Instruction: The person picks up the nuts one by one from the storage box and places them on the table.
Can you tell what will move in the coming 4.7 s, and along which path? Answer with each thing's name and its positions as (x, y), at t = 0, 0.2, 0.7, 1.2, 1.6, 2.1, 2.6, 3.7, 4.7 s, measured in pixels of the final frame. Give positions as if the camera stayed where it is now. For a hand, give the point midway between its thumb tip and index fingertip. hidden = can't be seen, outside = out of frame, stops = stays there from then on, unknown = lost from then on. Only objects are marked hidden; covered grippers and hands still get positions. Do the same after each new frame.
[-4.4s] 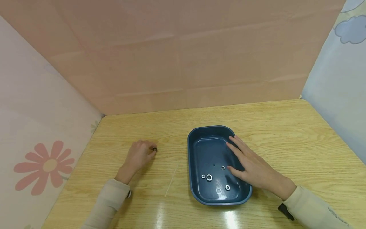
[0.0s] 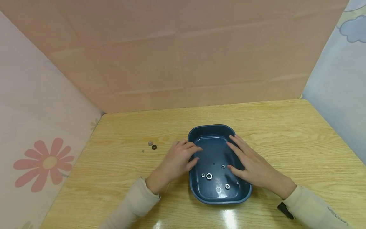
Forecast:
large silver nut: (209, 176) (209, 176) (209, 176) (209, 176) (209, 176) (209, 176) (209, 176) (209, 163) (182, 155)
left hand: (203, 157) (205, 158) (210, 164) (214, 170) (216, 175) (214, 178) (214, 181) (214, 168) (186, 157)

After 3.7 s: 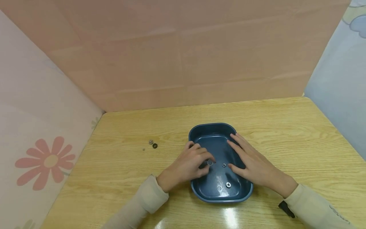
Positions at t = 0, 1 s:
large silver nut: (210, 162) (183, 154)
left hand: (215, 166) (187, 156)

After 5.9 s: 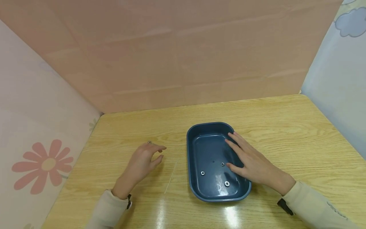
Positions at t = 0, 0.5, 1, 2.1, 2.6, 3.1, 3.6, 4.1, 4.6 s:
left hand: (166, 154) (176, 154) (184, 152) (202, 158) (206, 163) (211, 169) (210, 172) (206, 175) (207, 175)

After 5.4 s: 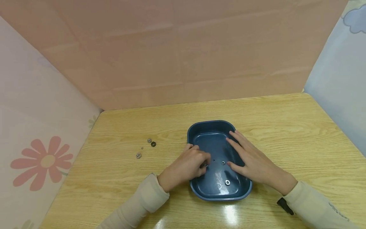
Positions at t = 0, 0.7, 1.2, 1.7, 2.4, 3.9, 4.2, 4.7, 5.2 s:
small silver nut: (206, 165) (205, 161) (203, 158) (196, 155) (187, 152) (161, 152) (156, 154) (151, 156) (148, 158)
left hand: (210, 170) (209, 165) (207, 162) (200, 158) (189, 155) (164, 155) (159, 157) (154, 160) (150, 162)

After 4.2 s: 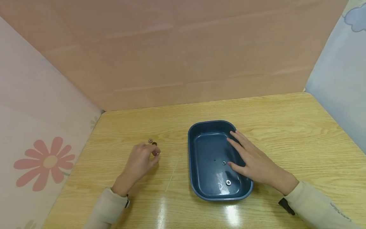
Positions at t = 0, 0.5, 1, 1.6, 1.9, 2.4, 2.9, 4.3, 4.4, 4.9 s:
small silver nut: (157, 154) (152, 157) (149, 158) (149, 159) (149, 159) hidden hidden hidden hidden hidden
left hand: (160, 157) (155, 160) (151, 162) (150, 162) (151, 162) (151, 161) (155, 156) (176, 151) (177, 151) (184, 151)

